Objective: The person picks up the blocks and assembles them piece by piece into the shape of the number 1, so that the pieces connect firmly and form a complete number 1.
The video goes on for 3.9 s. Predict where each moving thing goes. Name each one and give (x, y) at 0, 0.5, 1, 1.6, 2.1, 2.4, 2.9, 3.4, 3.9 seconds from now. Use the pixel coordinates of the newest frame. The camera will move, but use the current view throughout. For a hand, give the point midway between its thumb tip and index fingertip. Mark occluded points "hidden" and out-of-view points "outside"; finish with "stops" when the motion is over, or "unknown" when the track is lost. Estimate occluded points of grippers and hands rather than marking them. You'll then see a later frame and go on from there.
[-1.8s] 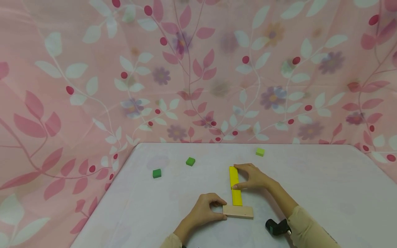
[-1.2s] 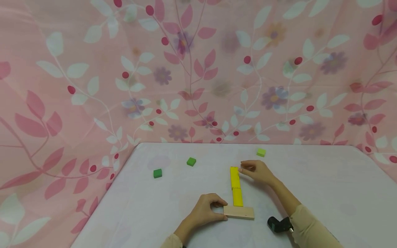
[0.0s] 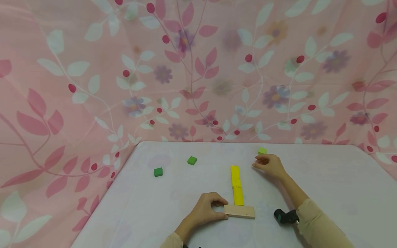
lime green cube: (262, 151) (262, 151) (262, 151) (262, 151) (260, 151) (259, 151) (252, 153) (245, 155) (238, 158)
right hand: (254, 163) (260, 158) (263, 155) (262, 153) (261, 152) (260, 152) (252, 153) (245, 155) (238, 158)

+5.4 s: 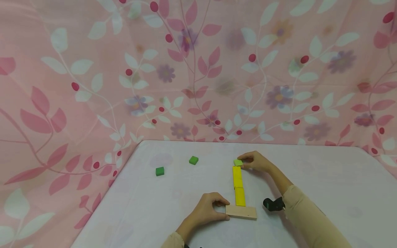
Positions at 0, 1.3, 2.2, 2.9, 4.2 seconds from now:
left hand: (229, 212) (229, 212) (230, 211) (214, 192) (192, 159)

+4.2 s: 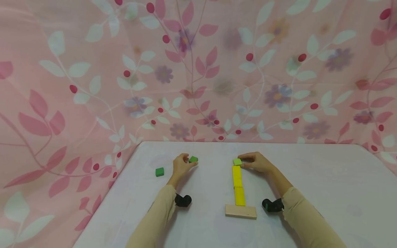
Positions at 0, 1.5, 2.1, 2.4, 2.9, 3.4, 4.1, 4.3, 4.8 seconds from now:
medium green cube: (194, 160) (195, 162) (201, 162) (208, 162) (219, 163) (224, 163) (229, 163) stops
left hand: (191, 159) (193, 163) (200, 164) (207, 164) (217, 165) (223, 165) (227, 165) stops

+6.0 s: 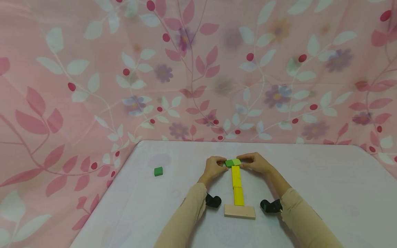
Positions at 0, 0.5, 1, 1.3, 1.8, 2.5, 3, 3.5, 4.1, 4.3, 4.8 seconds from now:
left hand: (226, 165) (226, 165) (220, 166) (214, 166) (203, 171) (182, 175) (161, 172) (154, 171) (157, 172) stops

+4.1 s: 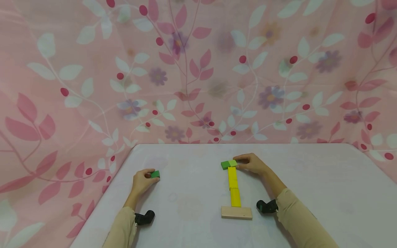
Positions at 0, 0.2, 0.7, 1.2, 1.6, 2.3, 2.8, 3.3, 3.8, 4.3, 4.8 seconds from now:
dark green cube: (155, 174) (156, 175) (159, 174) (172, 172) (181, 170) (199, 166) (207, 165) (212, 164) (215, 164) (217, 166) (218, 166)
left hand: (154, 175) (153, 176) (156, 176) (169, 174) (179, 172) (197, 168) (205, 166) (211, 166) (214, 166) stops

